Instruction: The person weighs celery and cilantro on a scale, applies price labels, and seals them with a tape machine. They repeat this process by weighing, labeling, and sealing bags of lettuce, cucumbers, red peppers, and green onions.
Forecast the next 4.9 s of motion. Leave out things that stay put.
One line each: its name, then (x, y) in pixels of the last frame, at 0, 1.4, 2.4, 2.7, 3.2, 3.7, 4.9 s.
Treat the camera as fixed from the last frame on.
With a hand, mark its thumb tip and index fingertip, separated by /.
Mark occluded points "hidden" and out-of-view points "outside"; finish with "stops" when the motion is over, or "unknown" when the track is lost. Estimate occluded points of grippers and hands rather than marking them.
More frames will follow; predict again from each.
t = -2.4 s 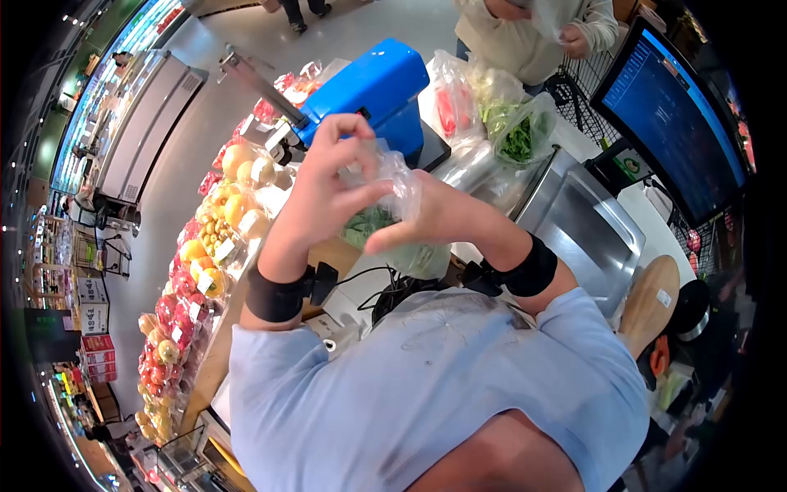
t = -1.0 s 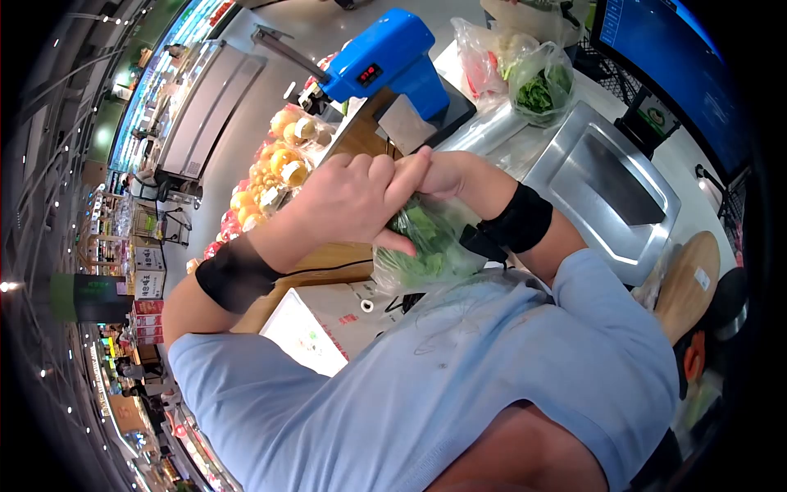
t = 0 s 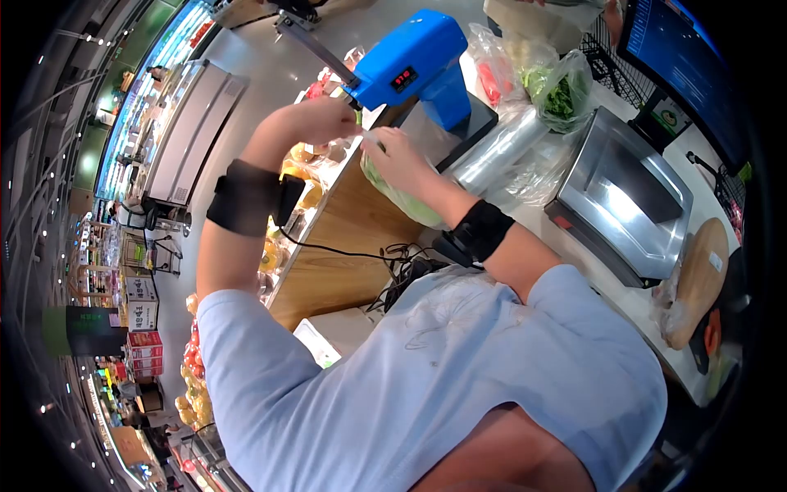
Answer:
clear bag of lettuce: (400, 194) (386, 138) (500, 87) (493, 78) (491, 79) (490, 81) outside
clear bag of cucumbers: hidden hidden (568, 7) (568, 7) (571, 42) (563, 60) (633, 203)
left hand: (359, 126)/(341, 132) (333, 90)/(320, 102) (487, 23)/(475, 25) (492, 22)/(481, 26) (487, 29)/(473, 33) (488, 31)/(473, 38) (647, 88)/(650, 70)
right hand: (365, 142)/(371, 143) (343, 121)/(348, 115) (590, 99)/(600, 98) (581, 102)/(603, 97) (573, 67)/(591, 60) (567, 57)/(554, 57) (700, 275)/(700, 273)

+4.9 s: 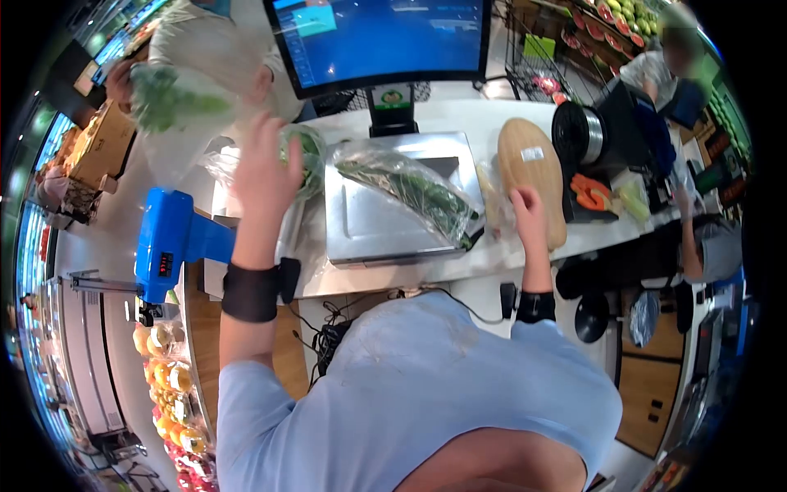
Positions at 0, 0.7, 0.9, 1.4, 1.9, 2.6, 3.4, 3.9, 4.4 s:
clear bag of cucumbers: (409, 193) (409, 193) (409, 193) (409, 193) (409, 194) (374, 189) (329, 168) (343, 259) (285, 216)
left hand: (292, 135)/(281, 119) (339, 61)/(325, 48) (332, 59)/(320, 46) (429, 201)/(434, 184) (472, 223)/(453, 224) (363, 55)/(364, 70) (373, 54)/(376, 76) (315, 216)/(317, 185) (186, 203)/(205, 218)
right hand: (511, 190)/(514, 186) (565, 227)/(561, 230) (565, 222)/(561, 225) (548, 219)/(548, 217) (499, 211)/(498, 194) (416, 147)/(407, 129) (382, 121)/(374, 124) (313, 202)/(317, 196) (506, 193)/(517, 183)

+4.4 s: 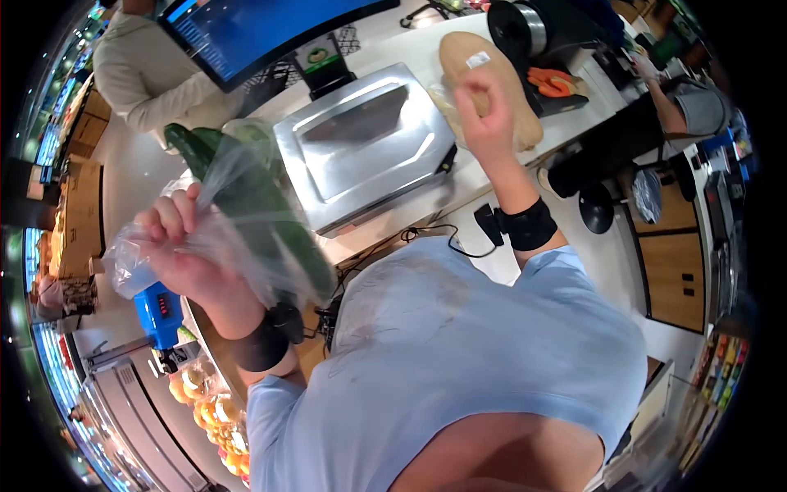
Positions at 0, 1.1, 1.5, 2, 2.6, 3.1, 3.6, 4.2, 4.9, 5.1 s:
clear bag of cucumbers: (252, 207) (214, 201) (209, 219) (218, 301) (261, 362) (242, 381) (232, 345) (258, 264) (288, 297) (293, 320)
white price label: hidden hidden (245, 216) (228, 317) hidden hidden hidden hidden hidden hidden
left hand: (138, 226)/(160, 232) (106, 209)/(137, 215) (113, 248)/(152, 253) (120, 368)/(151, 369) (212, 417)/(231, 413) (203, 422)/(222, 422) (175, 410)/(200, 408) (160, 383)/(181, 352) (137, 294)/(152, 298) (156, 291)/(172, 311)
right hand: (458, 92)/(465, 79) (384, 154)/(383, 147) (240, 221)/(238, 195) (196, 308)/(184, 308) (243, 333)/(242, 315) (355, 288)/(369, 285) (289, 288)/(301, 283) (289, 265)/(255, 171) (173, 352)/(174, 364) (168, 343)/(183, 366)

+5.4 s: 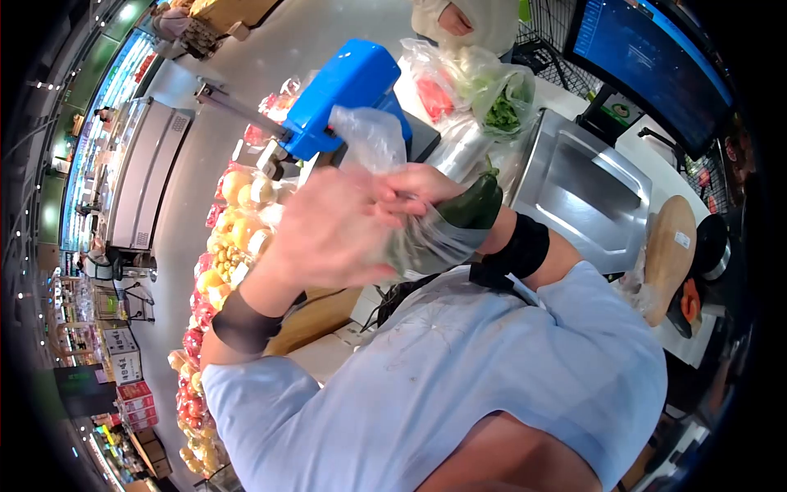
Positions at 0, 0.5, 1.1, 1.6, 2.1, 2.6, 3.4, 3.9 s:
clear bag of cucumbers: (443, 228) (363, 236) (293, 215) (298, 203) (284, 202) (372, 215) (438, 54) outside
clear bag of red peppers: (433, 92) (433, 92) (433, 92) (433, 92) (433, 92) (433, 92) (443, 112) (431, 92)
left hand: (401, 225)/(378, 166) (314, 239)/(297, 211) (281, 168)/(272, 170) (268, 155)/(261, 153) (267, 153)/(260, 161) (330, 132)/(318, 140) outside outside
right hand: (376, 167)/(383, 191) (325, 245)/(326, 245) (285, 183)/(293, 173) (284, 176)/(296, 154) (281, 169)/(292, 167) (377, 168)/(363, 160) (456, 124)/(465, 101) (445, 70)/(444, 68)

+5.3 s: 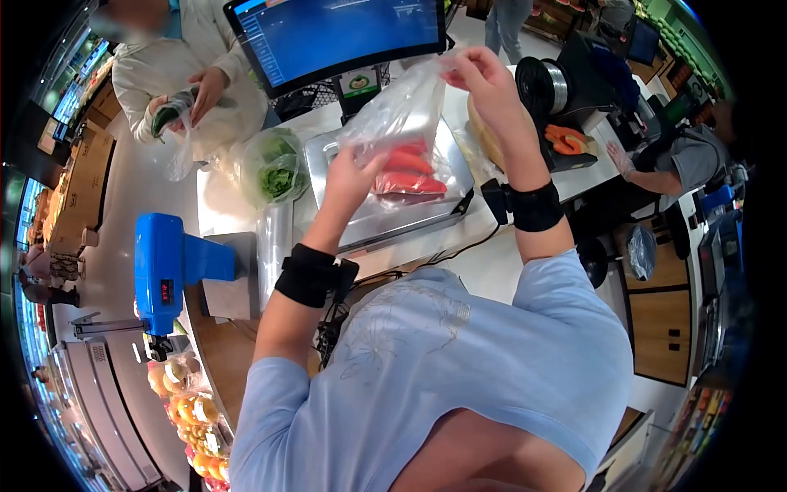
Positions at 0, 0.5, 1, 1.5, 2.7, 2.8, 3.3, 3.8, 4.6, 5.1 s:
clear bag of red peppers: (403, 170) (403, 176) (403, 176) (403, 176) (394, 161) (380, 165) (363, 150) (342, 146) (334, 138) (309, 160)
white price label: hidden hidden hidden hidden hidden hidden hidden (471, 220) (372, 139) (331, 178)
left hand: (386, 150)/(364, 142) (319, 108)/(302, 96) (299, 51)/(287, 44) (296, 51)/(281, 41) (370, 117)/(365, 102) (354, 120)/(356, 108) (317, 119)/(336, 124) (345, 105)/(371, 111) (277, 145)/(299, 147) (234, 169)/(261, 174)
right hand: (460, 55)/(457, 54) (515, 165)/(507, 179) (519, 173)/(508, 190) (516, 165)/(507, 179) (481, 139)/(475, 128) (498, 171)/(497, 165) (470, 207)/(472, 202) (475, 206)/(476, 207) (358, 149)/(378, 125) (333, 145)/(349, 118)

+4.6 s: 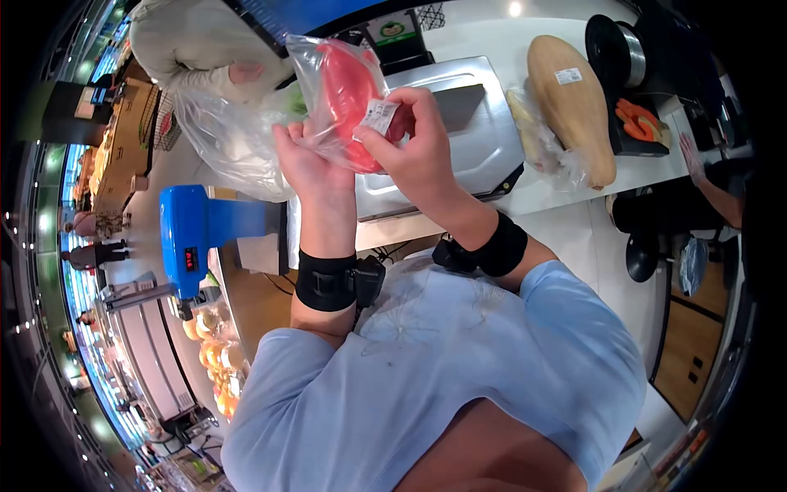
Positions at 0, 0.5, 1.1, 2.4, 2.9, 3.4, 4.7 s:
clear bag of red peppers: (348, 105) (315, 135) (317, 304) (239, 322) (217, 318) (215, 313) (222, 141)
white price label: (379, 117) (327, 169) hidden hidden hidden hidden hidden
left hand: (274, 123)/(299, 123) (225, 159)/(251, 164) (243, 250)/(242, 251) (194, 334)/(194, 344) (176, 310)/(173, 313) (172, 307)/(175, 314) (177, 135)/(185, 137)
right hand: (361, 130)/(387, 99) (321, 134)/(346, 92) (251, 281)/(248, 284) (210, 324)/(210, 319) (196, 304)/(200, 300) (199, 302)/(199, 302) (354, 110)/(361, 108)

